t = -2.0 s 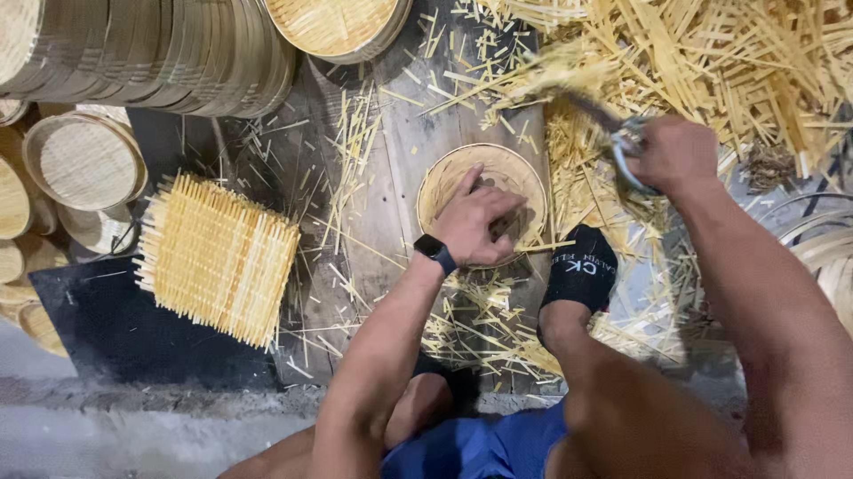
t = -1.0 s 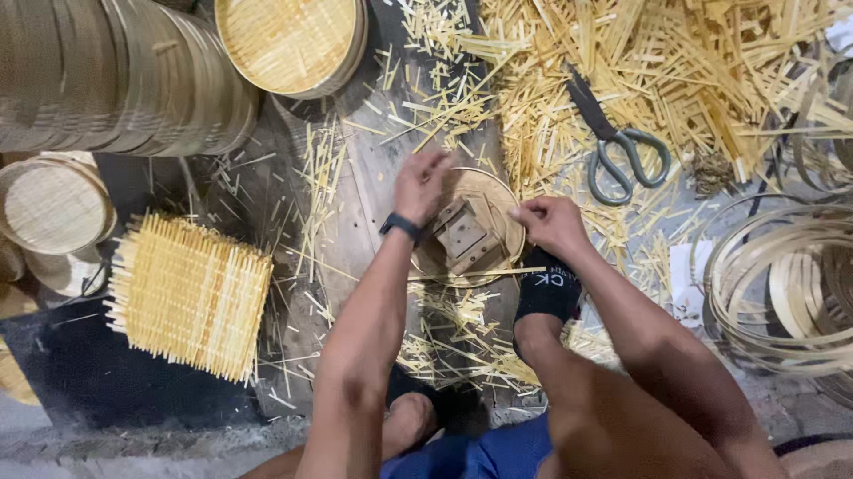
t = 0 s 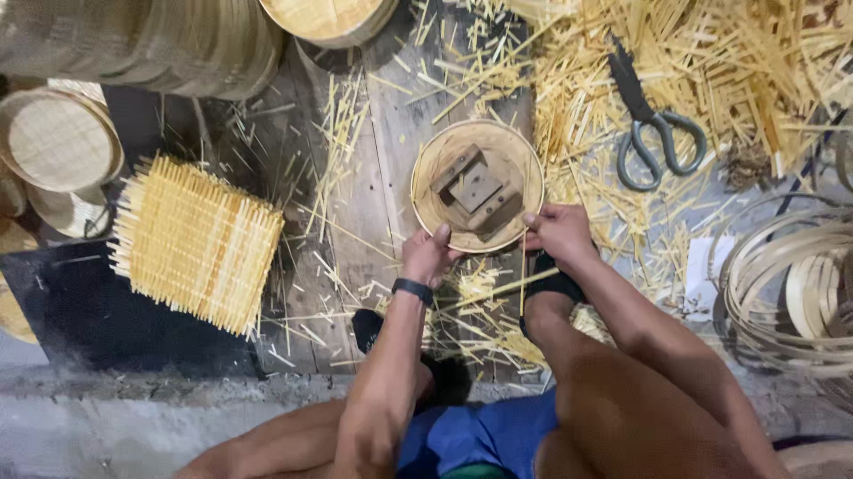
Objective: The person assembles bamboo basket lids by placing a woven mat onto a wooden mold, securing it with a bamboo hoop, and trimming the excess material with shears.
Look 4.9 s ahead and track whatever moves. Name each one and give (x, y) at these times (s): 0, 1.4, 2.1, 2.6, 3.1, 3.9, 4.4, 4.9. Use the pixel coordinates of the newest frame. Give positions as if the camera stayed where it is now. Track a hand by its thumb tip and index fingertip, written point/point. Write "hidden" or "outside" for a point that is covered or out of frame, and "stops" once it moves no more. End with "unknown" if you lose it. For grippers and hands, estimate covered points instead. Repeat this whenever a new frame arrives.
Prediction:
round wooden mold: (476, 186) (500, 186) (583, 189) (583, 194) (596, 182) (501, 149) (499, 150) (499, 159)
round woven bamboo lid: (476, 186) (475, 164) (430, 149) (361, 7) outside outside stops
left hand: (446, 225)/(453, 225) (468, 164)/(465, 147) (407, 195)/(396, 186) (390, 110)/(402, 89) (362, 22)/(365, 5) (435, 127)/(436, 113) (437, 219)/(419, 165) (486, 270)/(480, 202)
right hand: (525, 214)/(524, 221) (494, 208)/(539, 171) (633, 209)/(640, 170) (640, 214)/(651, 182) (646, 208)/(662, 184) (575, 136)/(560, 120) (560, 185)/(566, 178) (565, 182)/(571, 180)

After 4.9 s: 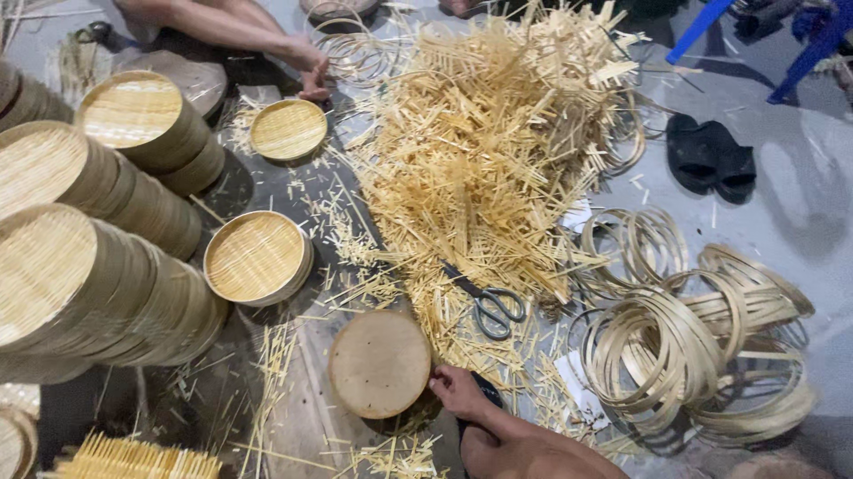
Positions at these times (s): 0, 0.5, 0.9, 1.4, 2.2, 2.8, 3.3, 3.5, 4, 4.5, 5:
woven bamboo mat: (133, 462) (194, 412) (233, 380) (371, 359) (370, 377) (366, 375) (370, 376) (378, 366) (371, 368) (376, 361) (379, 348)
bamboo hoop: hidden hidden hidden hidden hidden hidden hidden hidden hidden (756, 310) (724, 317)
left hand: (395, 437)/(376, 393) (363, 424)/(337, 382) (334, 434)/(317, 381) (346, 404)/(322, 389) (326, 413)/(316, 412) (369, 420)/(371, 378) (382, 454)/(388, 394) (393, 443)/(396, 389) (387, 436)/(388, 384) (387, 427)/(389, 372) (391, 413)/(389, 360)
right hand: (431, 382)/(435, 381) (428, 380)/(429, 378) (440, 353)/(431, 361) (419, 360)/(434, 356) (419, 379)/(421, 370) (418, 376)/(426, 373) (423, 381)/(428, 379) (436, 374)/(441, 369) (669, 332)/(687, 319) (725, 319)/(737, 317) (705, 365)/(703, 353)

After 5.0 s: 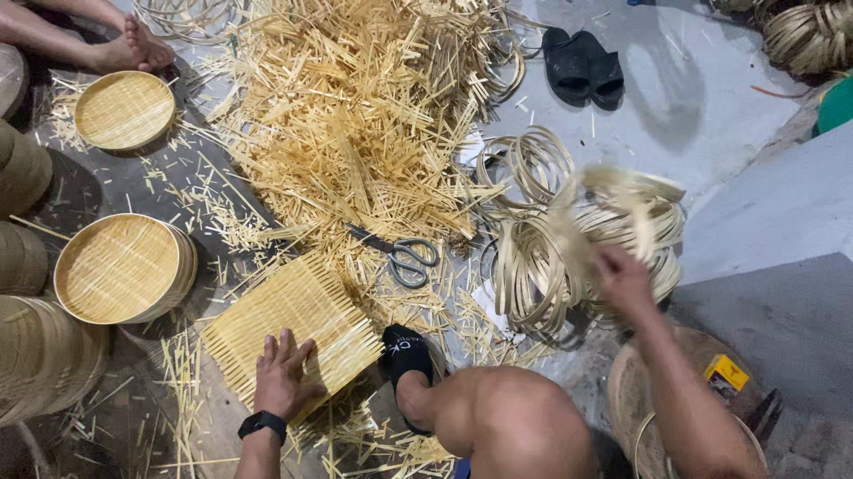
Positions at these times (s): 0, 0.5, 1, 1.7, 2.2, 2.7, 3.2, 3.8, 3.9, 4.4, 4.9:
woven bamboo mat: (293, 333) (294, 327) (259, 343) stops
bamboo hoop: (602, 224) (581, 250) (280, 310) (383, 409) (369, 408) (373, 400) (287, 351) (282, 335) (280, 337) (282, 333) (268, 329)
left hand: (323, 392)/(310, 340) (325, 387)/(313, 335) (250, 295)/(282, 278) (248, 355)/(290, 350) (217, 344)/(277, 379) (210, 341)/(264, 384) (174, 351)/(202, 363) (165, 352)/(190, 384) (152, 357)/(182, 391) (173, 350)/(190, 379) (171, 370)/(185, 358)
right hand: (593, 270)/(590, 259) (583, 259)/(583, 257) (392, 350)/(391, 317) (290, 383)/(284, 359) (268, 402)/(276, 378) (277, 385)/(286, 368) (308, 245)/(313, 279) (334, 225)/(357, 257) (331, 230)/(353, 262) (338, 234)/(363, 265) (325, 286)/(324, 273)

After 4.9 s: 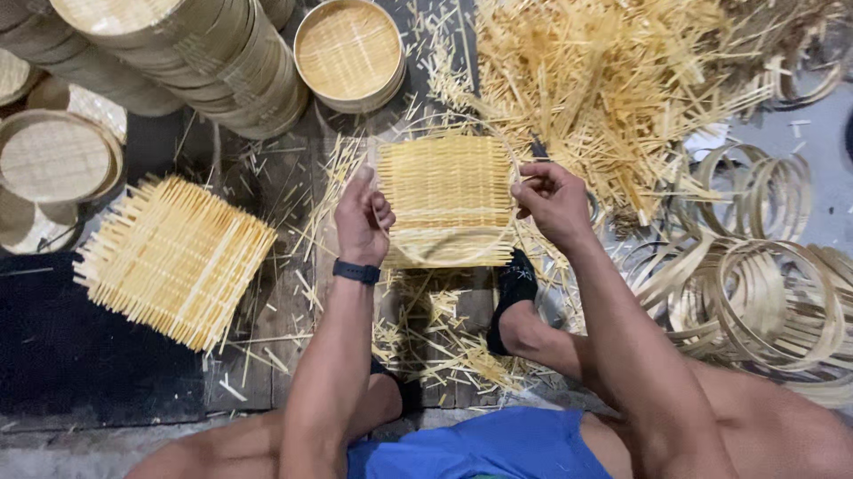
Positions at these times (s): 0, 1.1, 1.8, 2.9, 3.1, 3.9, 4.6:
woven bamboo mat: (444, 200) (444, 200) (444, 200) (465, 169) (469, 168) (463, 179) (454, 166)
bamboo hoop: (445, 194) (432, 220) (429, 221) (451, 221) (450, 219) (443, 221) (441, 217)
left hand: (362, 177)/(373, 174) (381, 226)/(371, 221) (378, 229)/(368, 226) (435, 171)/(434, 168) (437, 164)/(436, 164) (437, 164)/(425, 178) (425, 166)/(418, 178)
right hand: (513, 190)/(515, 178) (483, 212)/(489, 207) (483, 216)/(488, 210) (439, 217)/(438, 195) (453, 162)/(451, 154) (471, 164)/(473, 179) (462, 159)/(467, 183)

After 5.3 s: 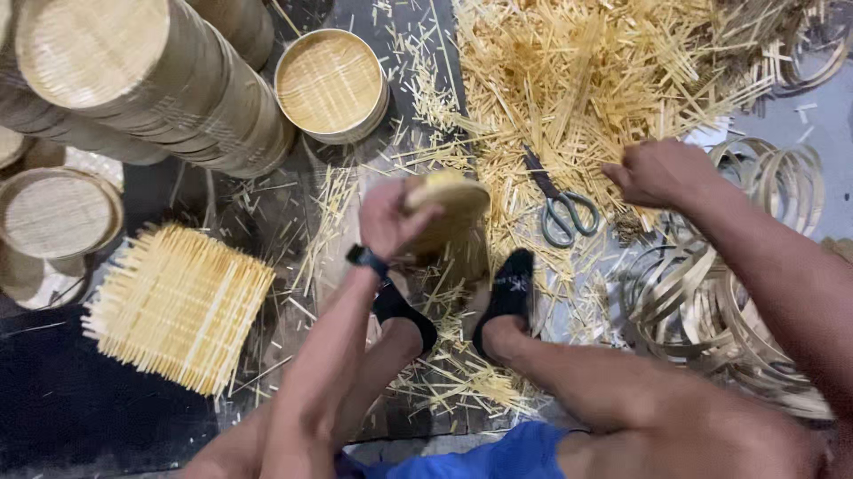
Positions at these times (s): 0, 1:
large metal shears: (553, 196) (533, 239)
round wooden mold: (444, 220) (423, 256)
woven bamboo mat: (446, 200) (420, 246)
bamboo hoop: (446, 206) (423, 256)
left hand: (433, 208)/(417, 195) (448, 271)/(434, 244)
right hand: (602, 167)/(635, 182) (519, 264)/(523, 271)

